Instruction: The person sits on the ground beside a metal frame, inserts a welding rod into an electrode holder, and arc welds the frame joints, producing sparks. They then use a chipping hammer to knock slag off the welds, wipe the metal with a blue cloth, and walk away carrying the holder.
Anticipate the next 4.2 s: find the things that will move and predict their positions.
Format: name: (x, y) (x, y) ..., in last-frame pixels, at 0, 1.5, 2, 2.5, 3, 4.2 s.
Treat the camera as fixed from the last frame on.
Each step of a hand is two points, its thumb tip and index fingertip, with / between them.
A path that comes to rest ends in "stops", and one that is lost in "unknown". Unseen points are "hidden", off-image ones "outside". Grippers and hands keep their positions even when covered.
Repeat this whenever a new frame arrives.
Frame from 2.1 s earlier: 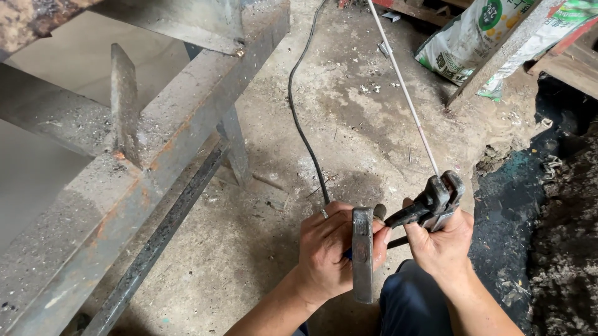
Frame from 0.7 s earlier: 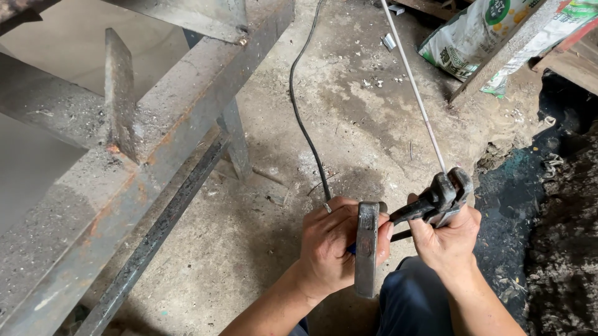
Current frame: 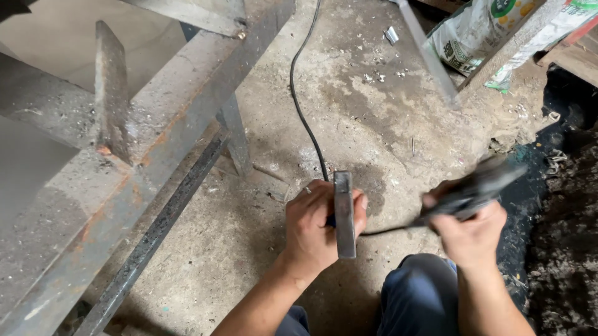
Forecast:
black electrode holder with welding rod: (467, 194) (425, 198) (428, 205) (422, 225) (436, 198) (437, 200)
yellow-handled chipping hammer: (344, 215) (363, 228) (363, 225) (350, 194) (365, 228) (368, 229)
blue cloth: (331, 221) (348, 232) (349, 229) (349, 230) (349, 232) hidden
left hand: (364, 201)/(358, 201) (385, 217)/(380, 204) (383, 215)/(377, 213) (357, 194)/(349, 205) (388, 218)/(384, 206) (389, 220)/(386, 208)
right hand: (429, 204)/(439, 208) (406, 189)/(420, 187) (408, 206)/(420, 202) (409, 217)/(422, 220) (413, 193)/(425, 198) (413, 188)/(422, 199)

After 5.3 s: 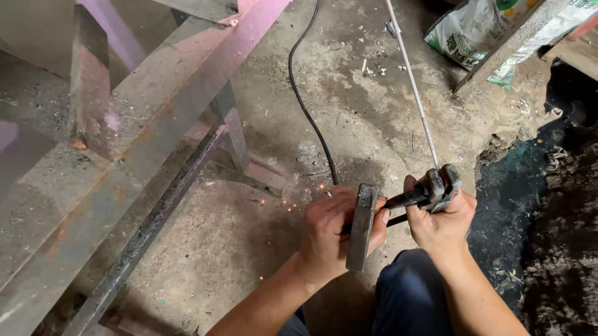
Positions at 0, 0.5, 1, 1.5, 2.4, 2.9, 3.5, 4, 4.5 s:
left hand: (385, 215)/(382, 203) (385, 217)/(381, 206) (385, 213)/(383, 202) (384, 211)/(381, 199) (385, 213)/(379, 201) (381, 212)/(374, 197) (374, 208)/(370, 199) (374, 209)/(368, 196) (380, 212)/(373, 201)
right hand: (407, 183)/(416, 192) (408, 186)/(419, 195) (403, 185)/(414, 194) (400, 181)/(411, 191) (409, 182)/(418, 192) (410, 179)/(419, 192) (403, 176)/(416, 182) (404, 174)/(416, 174) (407, 179)/(416, 194)

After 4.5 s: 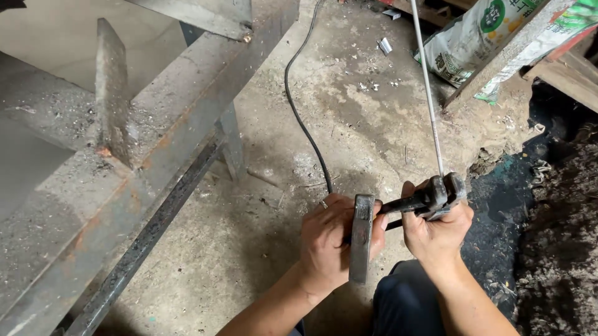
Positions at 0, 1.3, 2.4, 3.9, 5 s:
black electrode holder with welding rod: (435, 198) (441, 185) (489, 149) (503, 189) (443, 201)
yellow-handled chipping hammer: (361, 237) (356, 231) (449, 119) hidden (460, 127)
blue cloth: hidden (340, 232) (440, 176) hidden (397, 177)
left hand: (382, 220)/(376, 209) (376, 212)/(372, 194) (476, 152)/(455, 135) (357, 42)/(350, 67) (430, 170)/(416, 152)
right hand: (405, 188)/(415, 203) (410, 174)/(420, 180) (445, 150)/(451, 157) (486, 164)/(489, 174) (403, 188)/(398, 181)

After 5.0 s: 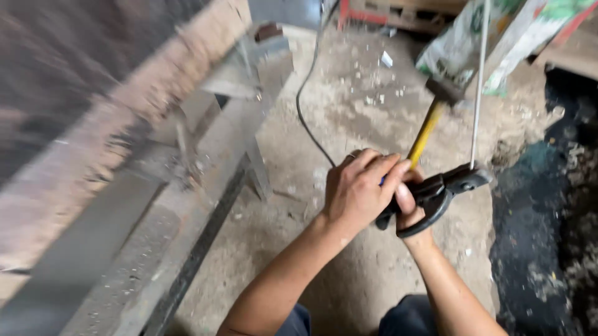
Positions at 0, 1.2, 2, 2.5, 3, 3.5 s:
black electrode holder with welding rod: (435, 194) (362, 244) (350, 251) (356, 252) (357, 249) (354, 239)
yellow-handled chipping hammer: (423, 135) (430, 125) (321, 117) (314, 128) hidden hidden
left hand: (406, 170)/(395, 158) (361, 260)/(339, 265) (352, 260)/(339, 258) (356, 262)/(343, 260) (353, 265)/(340, 261) (351, 256)/(336, 257)
right hand: (398, 188)/(396, 183) (440, 132)/(430, 138) (336, 80)/(325, 99) (329, 87)/(317, 104) (363, 94)/(365, 92) (394, 117)/(395, 116)

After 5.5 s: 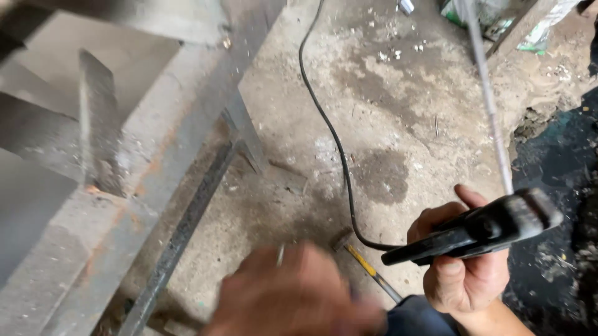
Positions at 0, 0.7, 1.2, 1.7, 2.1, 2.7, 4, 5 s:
black electrode holder with welding rod: (477, 231) (426, 218) (417, 214) (416, 211) (420, 220) (417, 211) stops
left hand: (361, 326)/(359, 296) (371, 239)/(384, 216) (367, 234)/(379, 212) (365, 232)/(375, 210) (370, 235)/(380, 213) stops
right hand: (449, 268)/(473, 193) (401, 237)/(426, 197) (393, 231)/(414, 200) (387, 230)/(410, 198) (392, 235)/(415, 199) (388, 230)/(408, 199) (389, 229)/(415, 191) (388, 229)/(405, 200)

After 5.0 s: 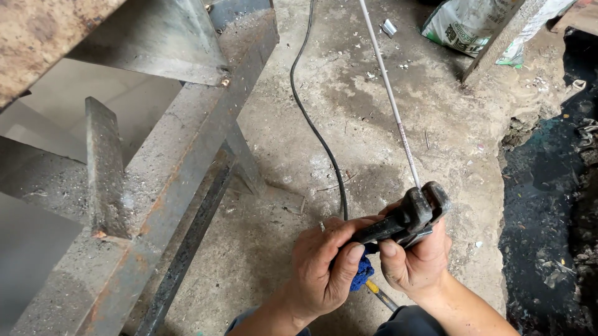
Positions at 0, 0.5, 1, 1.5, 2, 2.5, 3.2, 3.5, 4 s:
right hand: (381, 240)/(396, 210) (386, 244)/(404, 208) (383, 242)/(406, 202) (386, 243)/(402, 209) (387, 245)/(408, 205) (385, 241)/(401, 208) (386, 242)/(397, 211) (388, 243)/(404, 205) (385, 242)/(397, 211)

